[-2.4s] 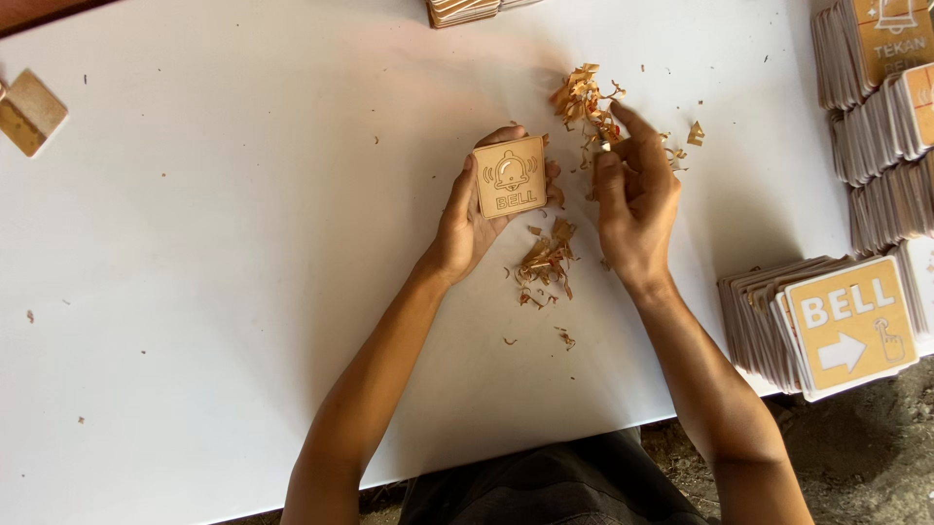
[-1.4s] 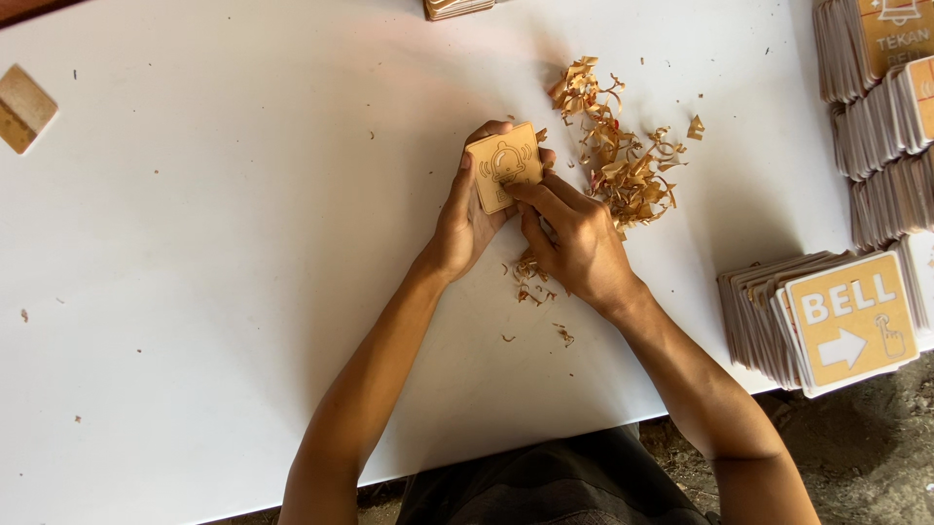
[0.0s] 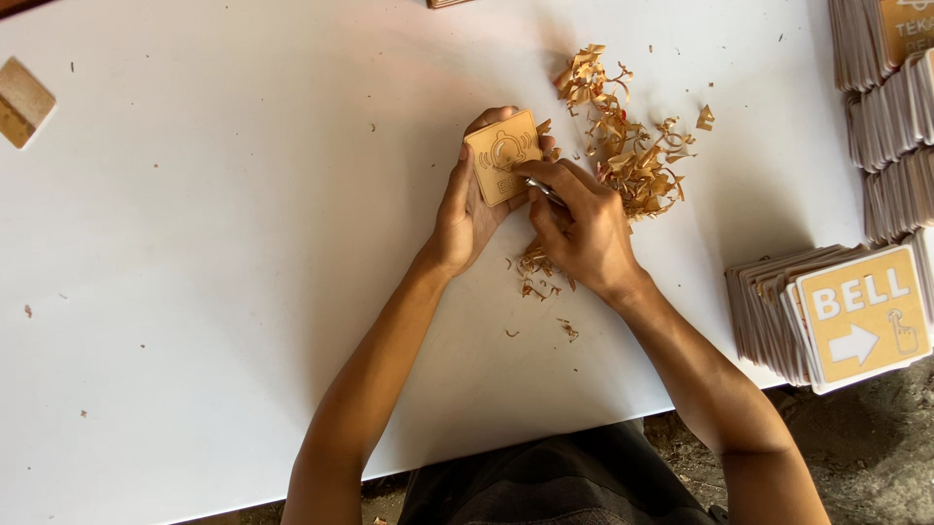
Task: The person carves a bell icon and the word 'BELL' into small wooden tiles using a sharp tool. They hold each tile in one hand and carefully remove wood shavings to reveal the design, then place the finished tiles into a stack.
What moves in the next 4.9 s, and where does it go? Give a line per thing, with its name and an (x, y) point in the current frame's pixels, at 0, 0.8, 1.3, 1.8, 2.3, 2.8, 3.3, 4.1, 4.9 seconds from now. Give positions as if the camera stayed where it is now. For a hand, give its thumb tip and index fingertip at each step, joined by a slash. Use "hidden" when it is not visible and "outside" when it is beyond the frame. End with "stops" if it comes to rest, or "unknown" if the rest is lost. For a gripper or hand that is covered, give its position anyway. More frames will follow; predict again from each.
small square tan bell tile: (505, 159) (528, 175) (526, 176) (506, 162) (504, 158) (505, 159) stops
small sharp metal tool: (541, 188) (549, 175) (572, 169) (559, 186) (627, 135) (579, 172) (568, 197) hidden hidden
left hand: (463, 144)/(507, 112) (493, 162)/(545, 133) (484, 157)/(538, 127) (464, 147)/(513, 116) (455, 140)/(503, 111) (461, 139)/(508, 109) (464, 142)/(507, 111) (467, 144)/(517, 119) (466, 145)/(514, 121)
right hand: (531, 192)/(518, 169) (542, 181)/(544, 167) (565, 173)/(564, 160) (556, 195)/(550, 183) (616, 152)/(612, 139) (558, 179)/(559, 155) (547, 199)/(543, 153) (542, 186)/(532, 179) (541, 185)/(528, 178)

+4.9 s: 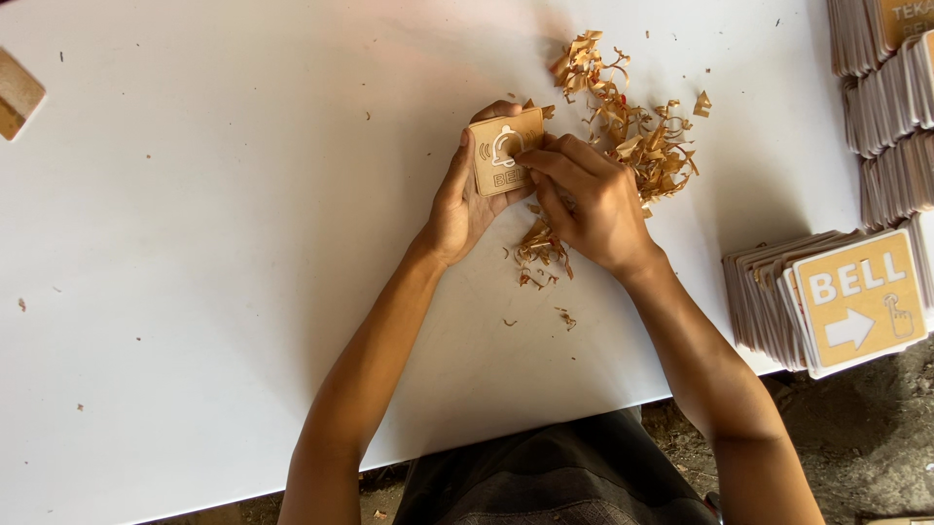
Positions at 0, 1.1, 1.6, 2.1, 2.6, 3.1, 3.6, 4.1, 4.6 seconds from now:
small sharp metal tool: hidden hidden (535, 177) (547, 168) (555, 165) (565, 160) hidden hidden hidden
left hand: (462, 132)/(510, 108) (468, 131)/(518, 109) (468, 133)/(517, 109) (518, 155)/(521, 108) (527, 164)/(518, 116) (458, 130)/(520, 113) (471, 133)/(530, 124) stops
right hand: (537, 172)/(524, 165) (537, 170)/(527, 161) (533, 179)/(521, 168) (539, 174)/(536, 159) (545, 169)/(543, 156) (539, 169)/(527, 163) (529, 180)/(516, 174) (524, 178)/(513, 173) (521, 175)/(509, 167)

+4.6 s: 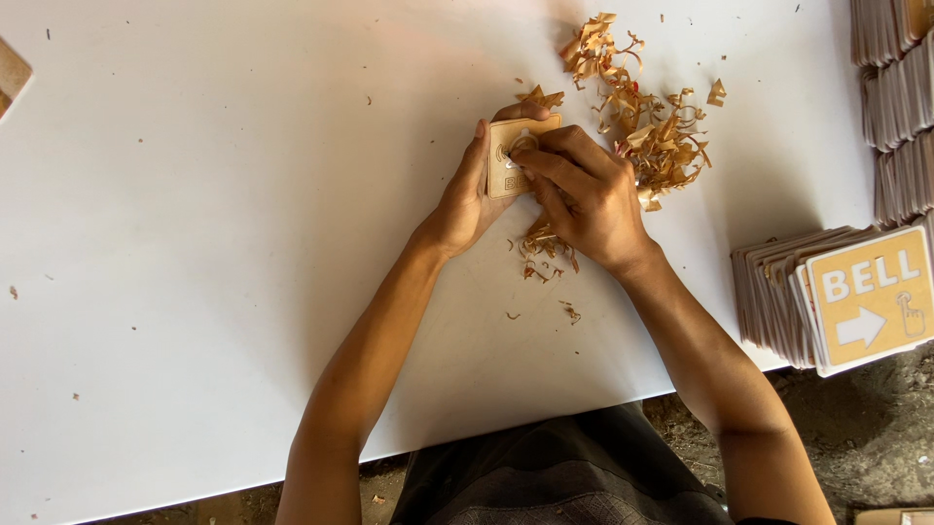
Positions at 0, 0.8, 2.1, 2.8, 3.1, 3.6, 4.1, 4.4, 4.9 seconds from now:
small sharp metal tool: hidden (582, 194) (585, 157) (579, 171) stops
left hand: (478, 123)/(537, 116) (475, 122)/(533, 105) (474, 114)/(537, 99) (498, 128)/(557, 119) (500, 132)/(563, 118) (498, 133)/(555, 118) (493, 128)/(547, 115) (492, 127)/(545, 117) (490, 130)/(543, 123)
right hand: (530, 165)/(517, 157) (537, 173)/(524, 156) (571, 163)/(579, 150) (541, 176)/(532, 173) (538, 176)/(528, 173) (537, 172)/(523, 169) (531, 176)/(520, 173) (534, 177)/(524, 176) (528, 173)/(517, 172)

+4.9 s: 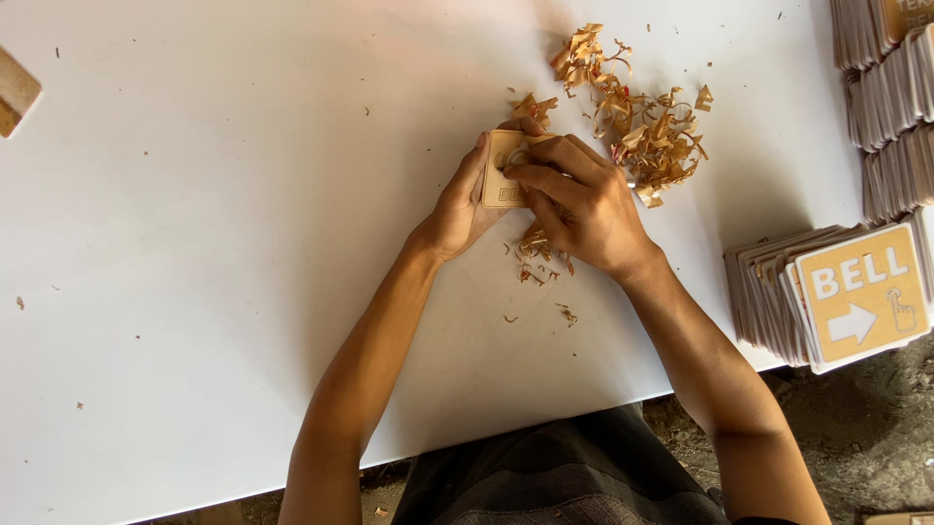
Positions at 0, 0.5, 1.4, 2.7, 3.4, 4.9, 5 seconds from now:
small square tan bell tile: (515, 169) (517, 170) (498, 150) stops
small sharp metal tool: (566, 176) hidden hidden hidden hidden (605, 156) (592, 163)
left hand: (482, 138)/(534, 130) (487, 135)/(543, 123) (457, 120)/(503, 98) (460, 124)/(506, 111) (457, 123)/(500, 110) (459, 120)/(509, 111) (455, 120)/(501, 107)
right hand: (519, 178)/(509, 177) (526, 179)/(510, 172) (551, 156)/(539, 147) (552, 158)/(529, 152) (549, 157)/(536, 151) (555, 162)/(527, 164) (569, 166)/(540, 155)

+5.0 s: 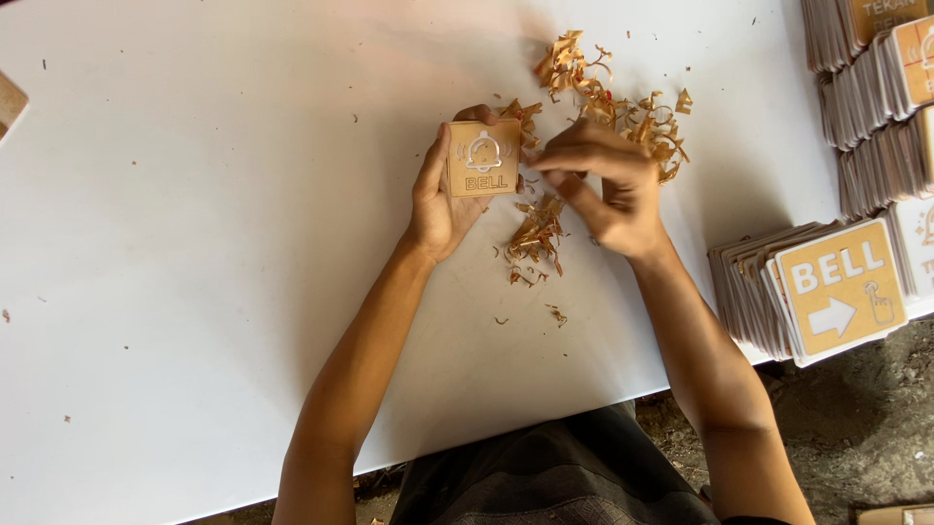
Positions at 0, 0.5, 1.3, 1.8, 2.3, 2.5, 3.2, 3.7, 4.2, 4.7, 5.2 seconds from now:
small square tan bell tile: (483, 157) (478, 151) (457, 143) (469, 148) (463, 144) (459, 144) (468, 146) (483, 150) (484, 156) (464, 145) (463, 145)
small sharp metal tool: (578, 166) (518, 201) (561, 170) hidden hidden hidden hidden (522, 191) (578, 160) (558, 175) (537, 190)
left hand: (444, 126)/(488, 112) (423, 118)/(478, 113) (406, 119)/(454, 113) (426, 123)/(469, 113) (418, 123)/(460, 123) (417, 121)/(455, 125) (425, 121)/(465, 125) (442, 132)/(486, 121) (443, 131)/(493, 117) (422, 126)/(458, 108) (422, 125)/(452, 124)
right hand: (555, 169)/(527, 159) (501, 200)/(492, 187) (551, 168)/(538, 152) (515, 186)/(494, 177) (500, 198)/(478, 189) (493, 198)/(472, 188) (510, 195)/(476, 178) (504, 190)/(502, 172) (579, 169)/(563, 161) (510, 186)/(491, 177) (513, 187)/(489, 179)

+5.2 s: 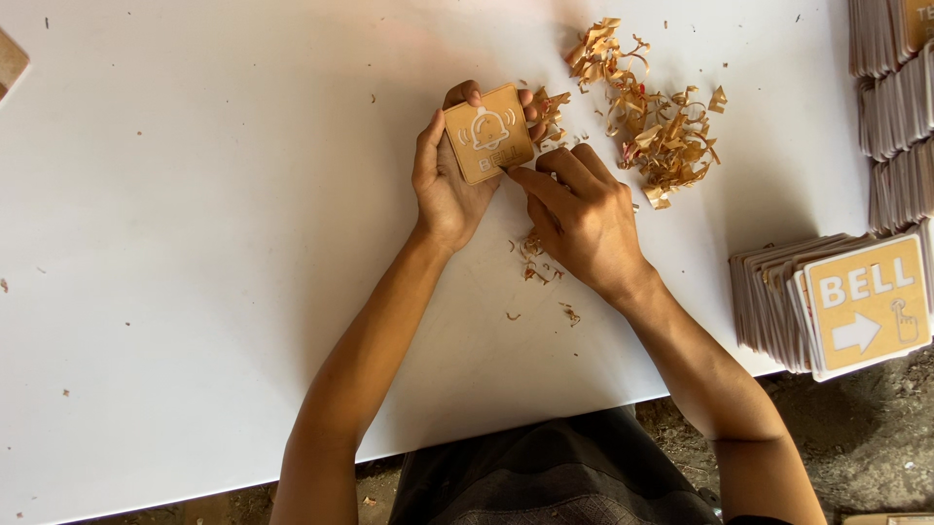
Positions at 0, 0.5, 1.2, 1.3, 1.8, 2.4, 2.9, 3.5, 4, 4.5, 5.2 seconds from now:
small square tan bell tile: (489, 134) (485, 131) (496, 139) (502, 142) (515, 157) (505, 144) (504, 147) (494, 142) (486, 137) (485, 141) (473, 138)
small sharp metal tool: (562, 185) (557, 187) (547, 197) (545, 200) (541, 189) (546, 191) (556, 184) (629, 175) (583, 187) (557, 166) (550, 182)
left hand: (447, 111)/(479, 111) (442, 108)/(473, 112) (457, 116)/(488, 113) (464, 117)/(497, 116) (486, 133)/(527, 128) (467, 122)/(512, 112) (463, 120)/(511, 111) (450, 115)/(499, 104) (463, 122)/(488, 97) (458, 124)/(487, 105) (418, 106)/(467, 115)
right hand: (536, 181)/(512, 171) (529, 180)/(506, 171) (529, 184)/(530, 168) (531, 185)/(523, 171) (536, 195)/(534, 175) (551, 197)/(524, 158) (542, 185)/(559, 160) (602, 146)/(637, 191) (583, 178)/(554, 143) (564, 175)/(536, 149) (539, 190)/(505, 172)

